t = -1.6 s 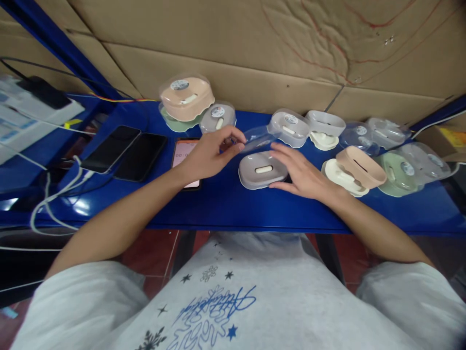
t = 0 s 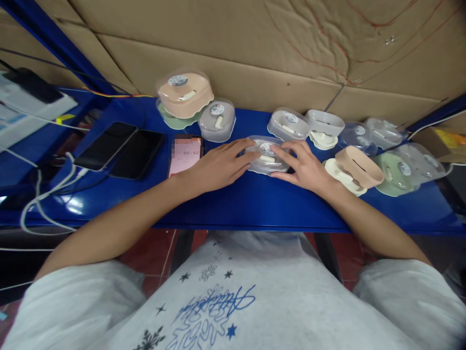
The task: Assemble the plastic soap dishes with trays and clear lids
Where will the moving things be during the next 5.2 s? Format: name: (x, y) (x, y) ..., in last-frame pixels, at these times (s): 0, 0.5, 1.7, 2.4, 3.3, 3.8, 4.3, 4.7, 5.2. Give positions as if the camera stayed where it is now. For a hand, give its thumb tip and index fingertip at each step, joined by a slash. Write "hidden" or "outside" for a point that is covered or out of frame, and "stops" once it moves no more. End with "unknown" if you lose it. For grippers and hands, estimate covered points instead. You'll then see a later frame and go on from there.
grey soap dish with cream tray: (267, 159) (267, 159) (258, 152) (250, 127) stops
clear lid with sticker: (267, 154) (267, 153) (259, 146) (251, 121) stops
cream oval tray: (342, 178) (342, 178) (342, 178) (279, 166) (262, 171) (258, 179) (261, 172) stops
peach slotted soap dish: (360, 165) (360, 165) (360, 165) (360, 165) (279, 148) (261, 164) (263, 169) stops
left hand: (247, 166)/(259, 156) (246, 167)/(259, 153) (244, 161)/(254, 146) (253, 181)/(269, 166) (248, 181)/(260, 164) (248, 179)/(256, 168) (248, 183)/(255, 176) stops
right hand: (272, 177)/(267, 148) (271, 175)/(267, 146) (273, 168)/(274, 138) (291, 174)/(280, 156) (293, 167)/(282, 157) (270, 190)/(261, 175) (313, 146)/(320, 136) (320, 132)/(325, 127) (320, 131)/(322, 123)

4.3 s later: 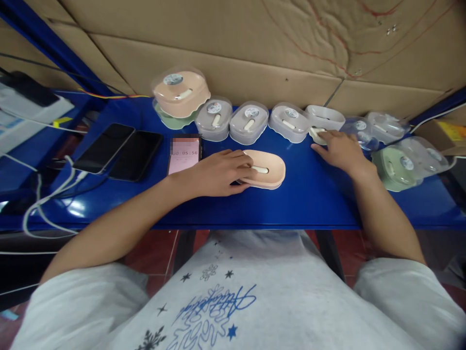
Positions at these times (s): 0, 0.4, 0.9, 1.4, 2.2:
clear lid with sticker: (359, 130) (359, 130) (354, 131) (351, 131) (257, 158)
left hand: (247, 182)/(255, 175) (250, 182)/(257, 176) (251, 182)/(254, 174) (250, 182)/(253, 175) (251, 180)/(261, 144)
right hand: (313, 143)/(319, 132) (319, 128)/(325, 123) (319, 127)/(321, 119) (337, 141)/(352, 124) (276, 178)/(259, 159)

